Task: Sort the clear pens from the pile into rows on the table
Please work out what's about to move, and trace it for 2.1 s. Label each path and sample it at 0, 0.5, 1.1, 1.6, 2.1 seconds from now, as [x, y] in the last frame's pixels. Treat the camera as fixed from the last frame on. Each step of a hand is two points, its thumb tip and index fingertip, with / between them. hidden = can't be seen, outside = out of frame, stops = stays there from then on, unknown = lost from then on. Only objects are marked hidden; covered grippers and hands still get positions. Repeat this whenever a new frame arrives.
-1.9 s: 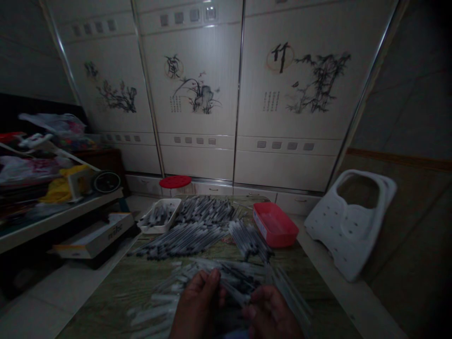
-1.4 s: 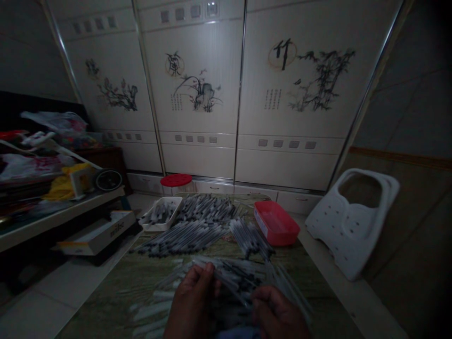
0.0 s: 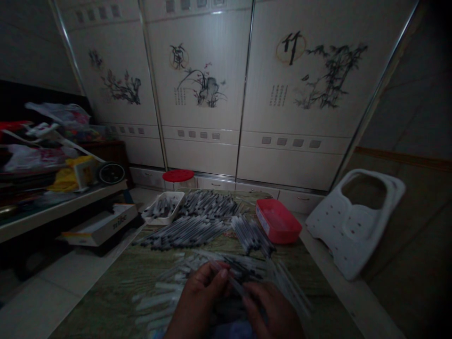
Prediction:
clear pen with black tip: [234, 284] [270, 267] hidden hidden hidden
left hand: [225, 271]/[229, 272] [197, 255]/[197, 254] [167, 249]/[170, 250] [153, 248]/[158, 250] [149, 246]/[157, 247]
right hand: [248, 298]/[243, 290] [272, 280]/[267, 277] [272, 276]/[265, 272] [257, 265]/[255, 262] [245, 251]/[245, 255]

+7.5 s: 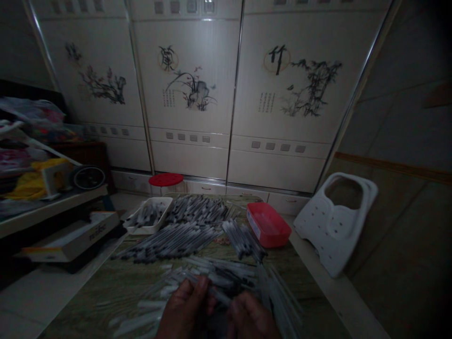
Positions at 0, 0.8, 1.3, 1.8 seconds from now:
left hand: [206, 276]/[208, 290] [203, 274]/[202, 290] [204, 272]/[204, 284] [193, 273]/[193, 263]

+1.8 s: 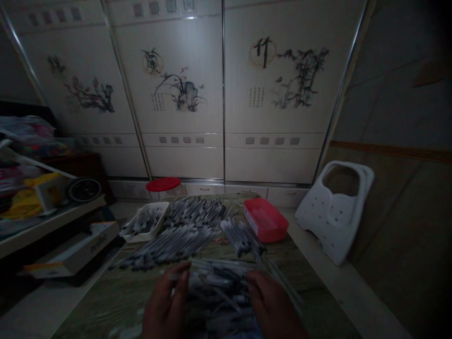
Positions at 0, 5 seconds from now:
left hand: [186, 277]/[187, 267] [206, 250]/[200, 245]
right hand: [254, 289]/[244, 284] [311, 288]/[294, 280]

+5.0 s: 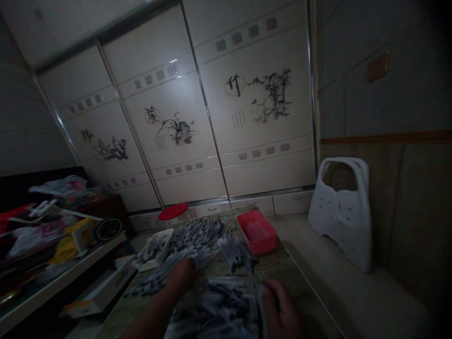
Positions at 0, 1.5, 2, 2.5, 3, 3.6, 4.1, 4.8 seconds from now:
clear pen with black tip: hidden [237, 314] [246, 300] [252, 290] hidden hidden hidden hidden
clear pen with black tip: hidden hidden hidden hidden [236, 310] [228, 300] [230, 297] [225, 314]
left hand: [199, 269]/[195, 265] [228, 291]/[231, 293] [193, 276]/[201, 278] [201, 284]/[204, 279] [234, 310]/[244, 309] [205, 294]/[211, 294] [216, 297]/[218, 301] [216, 303]/[219, 302]
right hand: [267, 290]/[261, 286] [241, 312]/outside unknown

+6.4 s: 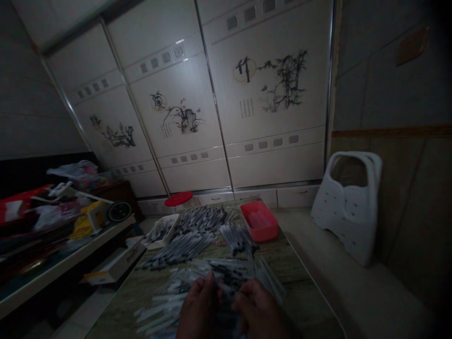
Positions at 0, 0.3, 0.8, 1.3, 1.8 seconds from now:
clear pen with black tip: [224, 286] [227, 283] [260, 275] hidden hidden
left hand: [215, 275]/[213, 291] [221, 273]/[217, 287] [197, 270]/[196, 278] [229, 274]/[230, 282] [263, 277]/[258, 272]
right hand: [236, 294]/[240, 299] [238, 291]/[238, 300] [260, 284]/[259, 291] [280, 270]/[277, 268] [280, 270]/[276, 268]

